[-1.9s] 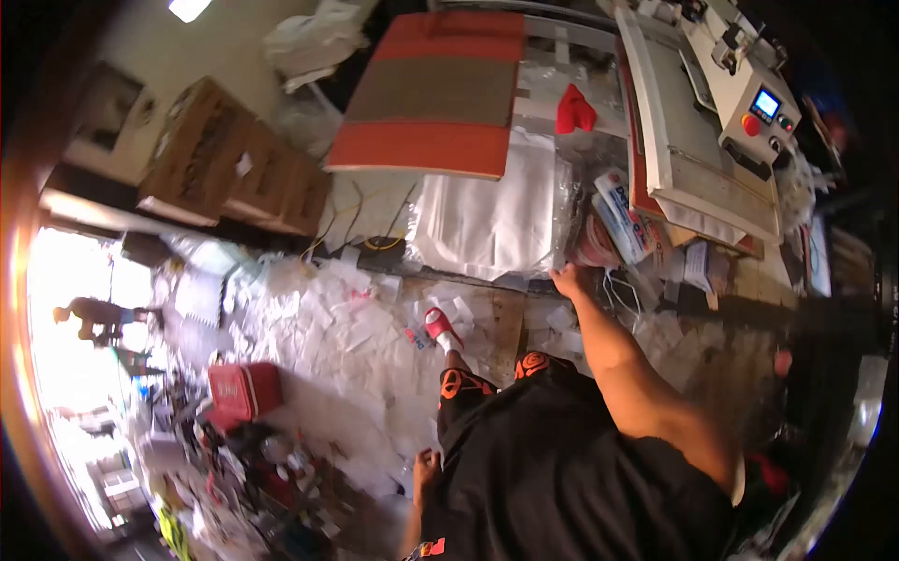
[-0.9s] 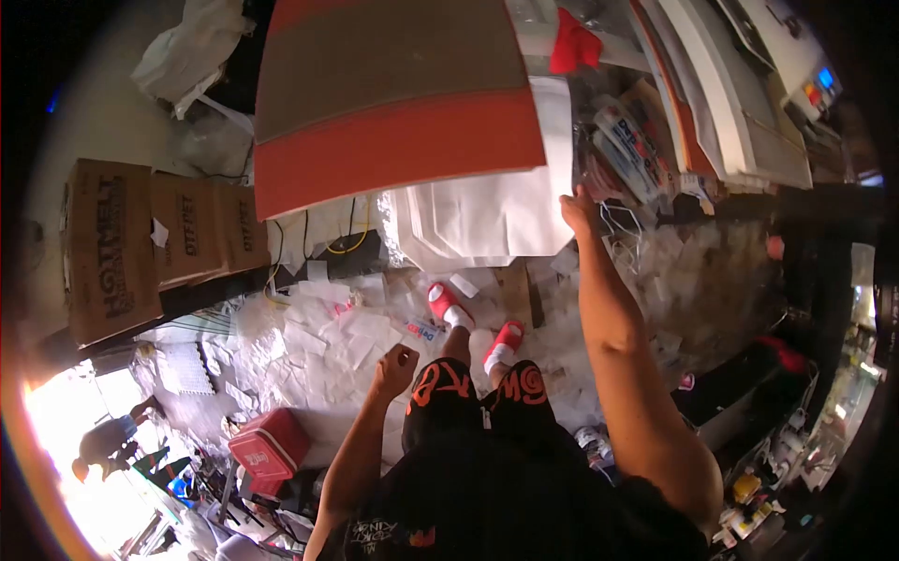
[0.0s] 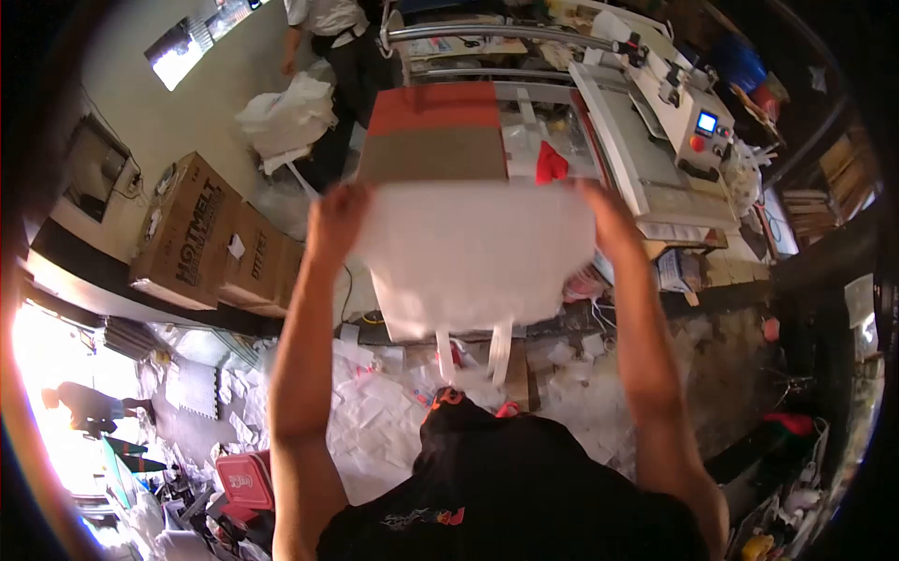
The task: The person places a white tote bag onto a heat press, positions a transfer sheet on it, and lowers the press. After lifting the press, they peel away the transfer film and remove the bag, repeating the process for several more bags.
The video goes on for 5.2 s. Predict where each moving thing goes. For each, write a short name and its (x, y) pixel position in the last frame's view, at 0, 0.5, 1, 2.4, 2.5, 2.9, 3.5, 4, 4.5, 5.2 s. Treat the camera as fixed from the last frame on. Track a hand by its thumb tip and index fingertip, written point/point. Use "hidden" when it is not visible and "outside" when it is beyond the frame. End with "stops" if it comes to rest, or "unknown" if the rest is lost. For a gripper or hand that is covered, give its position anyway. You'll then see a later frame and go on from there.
white tote bag: (472, 255) (428, 131) (428, 170) stops
clear transfer sheet with DepED logo: (604, 241) (604, 241) (604, 241) (604, 241) (604, 241) (605, 243) (561, 248) (465, 163) (429, 167) (423, 155)
left hand: (362, 196)/(361, 194) (359, 154)/(361, 146) (366, 194)/(363, 178) (333, 265)/(328, 260) (342, 309)/(339, 306) (427, 382)/(428, 383) (562, 253)/(553, 246) (424, 132)/(431, 151) (397, 163)/(397, 171) (378, 170)/(375, 157)
right hand: (589, 183)/(577, 180) (487, 136)/(484, 134) (489, 178)/(493, 165) (572, 256)/(573, 253) (588, 268)/(589, 267) (624, 248)/(627, 244) (577, 254)/(580, 256) (436, 168)/(431, 153) (448, 181)/(442, 168) (461, 170)/(465, 154)

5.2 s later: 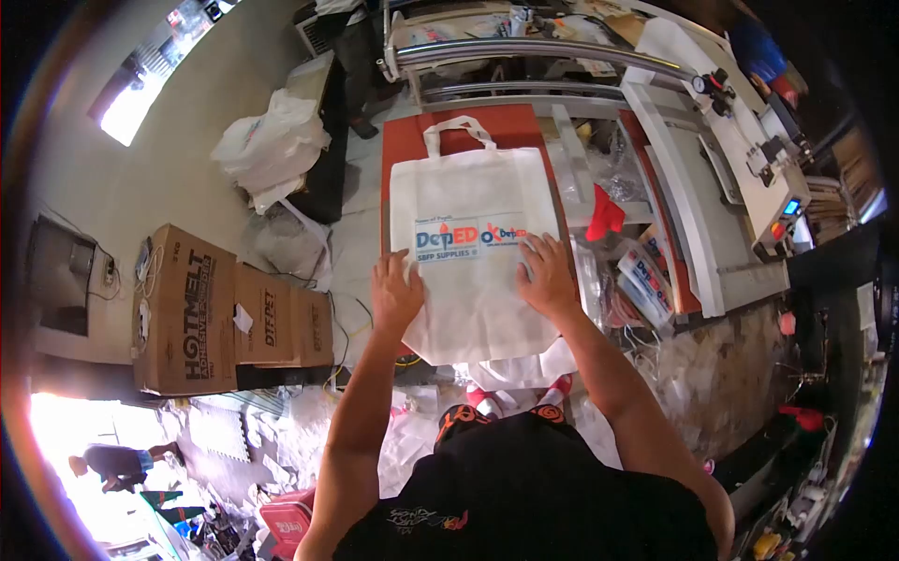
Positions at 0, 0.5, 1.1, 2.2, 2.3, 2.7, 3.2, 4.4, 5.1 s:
heat press head with control panel: (719, 189) (719, 189) (719, 189) (724, 190) (713, 186) (643, 205) (525, 238) (631, 175) (631, 175)
clear transfer sheet with DepED logo: hidden hidden hidden hidden hidden (730, 231) (730, 231) (705, 214) (744, 288)
left hand: (413, 268)/(405, 249) (417, 277)/(416, 256) (419, 277)/(418, 256) (412, 466)/(412, 464) (419, 456)/(416, 453) (477, 454)/(473, 450) (521, 508)/(519, 505) (639, 430)/(629, 430) (644, 400)/(635, 399)
right hand: (523, 263)/(525, 241) (523, 262)/(527, 239) (523, 261)/(531, 239) (742, 241)/(757, 244) (731, 244)/(745, 247) (677, 277)/(679, 262) (538, 296)/(532, 280) (734, 202)/(734, 196) (750, 295)/(747, 290)

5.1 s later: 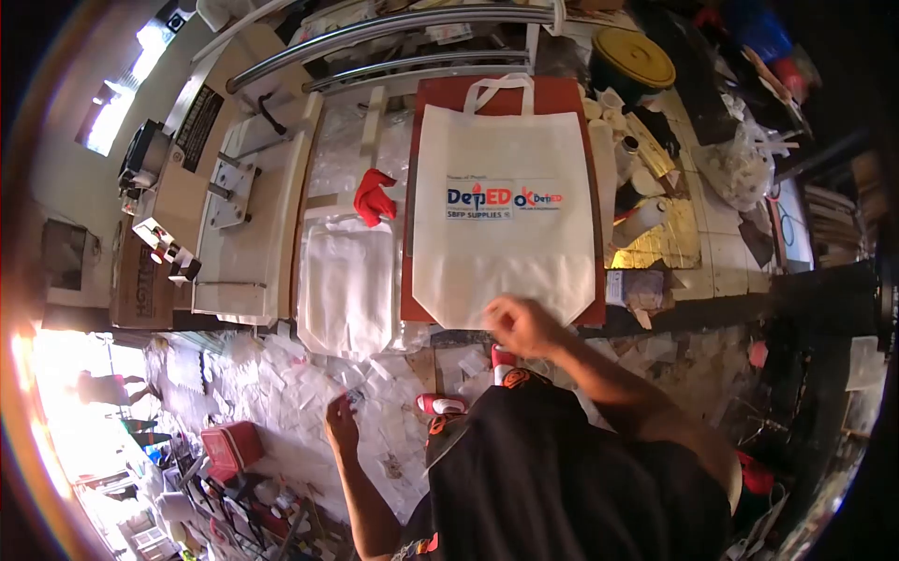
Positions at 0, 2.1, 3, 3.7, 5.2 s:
white tote bag: (348, 286) (322, 336) (479, 110) (503, 212) (503, 215)
left hand: (345, 398)/(347, 394) (296, 403)/(308, 405) (316, 131)/(323, 117) (427, 232)/(429, 212) (417, 269)/(408, 259)
right hand: (494, 325)/(493, 316) (333, 343)/(341, 328) (677, 111)/(679, 77) (582, 239)/(581, 219) (580, 239)/(595, 227)

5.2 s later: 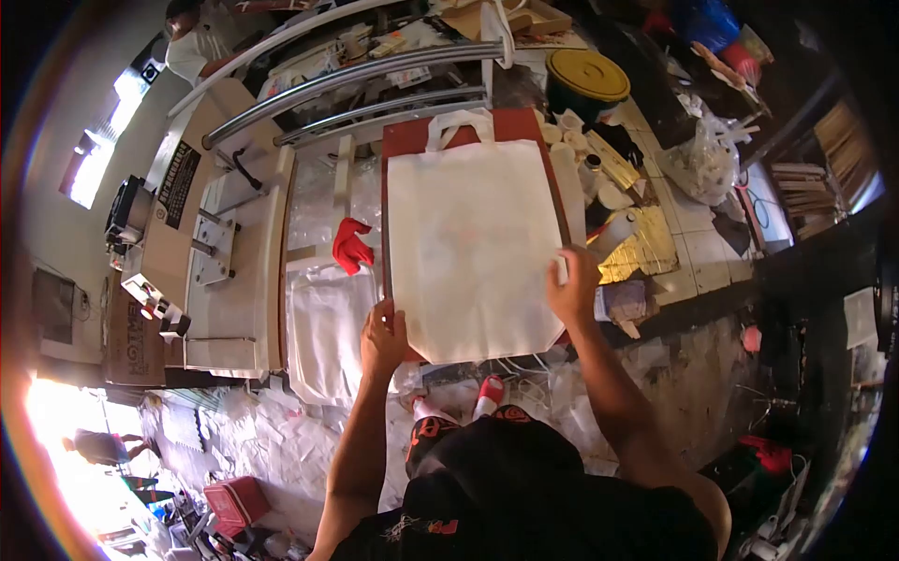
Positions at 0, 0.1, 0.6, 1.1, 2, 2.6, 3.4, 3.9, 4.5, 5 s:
clear transfer sheet with DepED logo: hidden hidden hidden hidden hidden (480, 355) (463, 287) (467, 233) stops
left hand: (399, 311)/(389, 302) (399, 307)/(391, 298) (395, 310)/(387, 296) (395, 308)/(389, 293) (352, 505)/(353, 510) (359, 513)/(352, 508) (408, 282)/(399, 250) (430, 269)/(423, 245) (431, 269)/(423, 243) (348, 293)/(325, 262)
right hand: (552, 262)/(564, 248) (568, 281)/(579, 272) (564, 292)/(572, 287) (567, 293)/(574, 288) (501, 337)/(512, 333) (507, 340)/(508, 346) (551, 261)/(552, 255) (526, 238)/(534, 220) (519, 258)/(524, 236) (521, 256)/(527, 232)

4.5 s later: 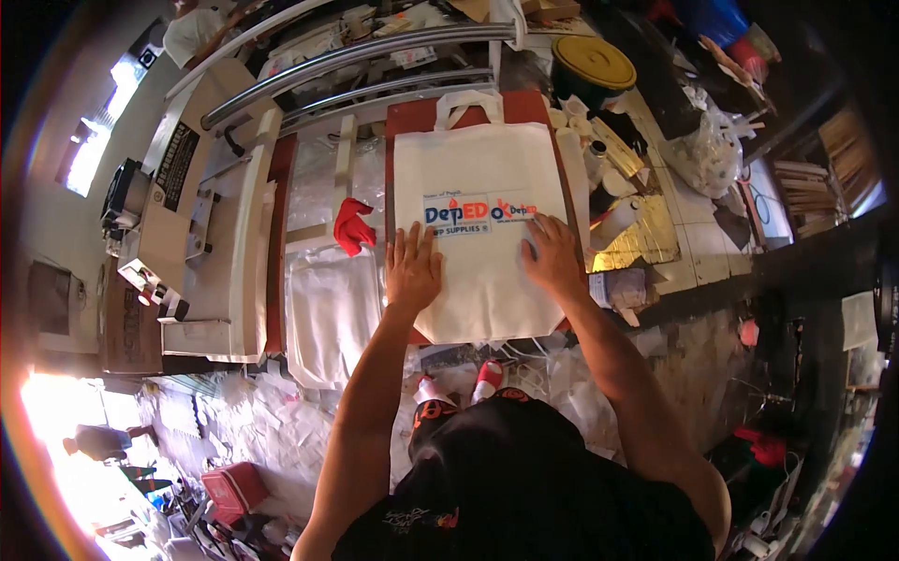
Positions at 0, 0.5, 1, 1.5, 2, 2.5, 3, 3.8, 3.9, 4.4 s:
heat press head with control panel: (190, 227) (190, 227) (190, 231) (257, 211) (352, 215) (485, 177) (520, 170) stops
clear transfer sheet with DepED logo: hidden hidden hidden hidden (227, 271) (227, 271) (227, 271) (225, 269) (202, 279) (374, 409)
left hand: (437, 251)/(429, 224) (352, 274)/(328, 243) (188, 298)/(180, 298) (239, 287)/(234, 289) (295, 332)/(303, 324) (279, 455)/(284, 453) (304, 484)/(304, 481) (251, 458)/(254, 456) (236, 445)/(239, 444) (236, 419)/(239, 417)
right hand: (526, 241)/(532, 219) (528, 239)/(535, 215) (529, 240)/(535, 217) (532, 237)/(542, 213) (354, 345)/(346, 316) (405, 300)/(424, 291) (298, 357)/(291, 351) (251, 248)/(256, 239) (226, 266)/(225, 268) (401, 428)/(405, 424)

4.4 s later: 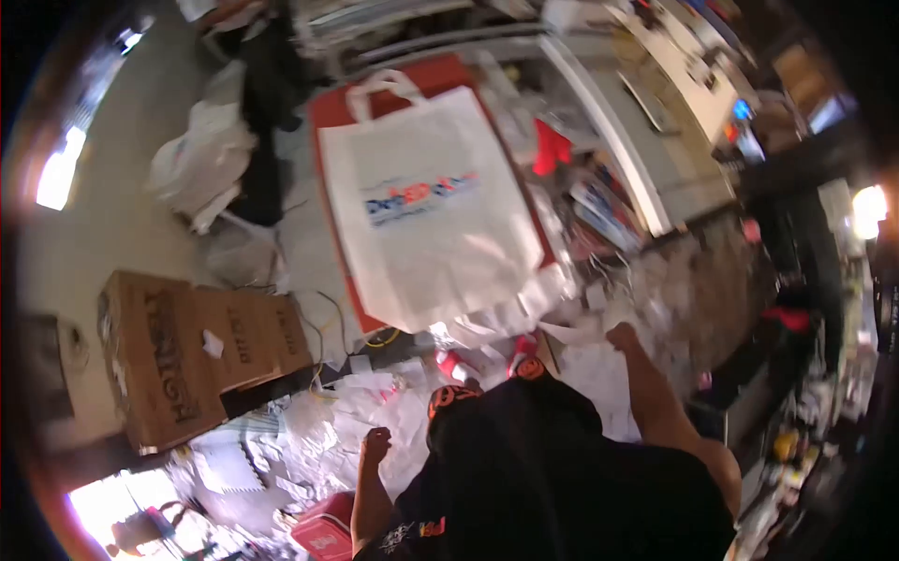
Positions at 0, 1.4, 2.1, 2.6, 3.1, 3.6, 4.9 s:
white tote bag: (523, 309) (544, 302) (648, 223) (428, 208) (427, 211) (427, 208) (442, 198)
left hand: (387, 430)/(386, 427) (496, 354)/(496, 351) (212, 349)/(180, 259) (367, 280)/(347, 274) (370, 286)/(347, 278) (363, 289)/(348, 285) (425, 436)/(423, 434)
right hand: (606, 336)/(607, 331) (596, 307)/(586, 300) (823, 140)/(804, 104) (506, 206)/(505, 201) (516, 215)/(514, 202) (522, 215)/(530, 199) (619, 220)/(620, 220)

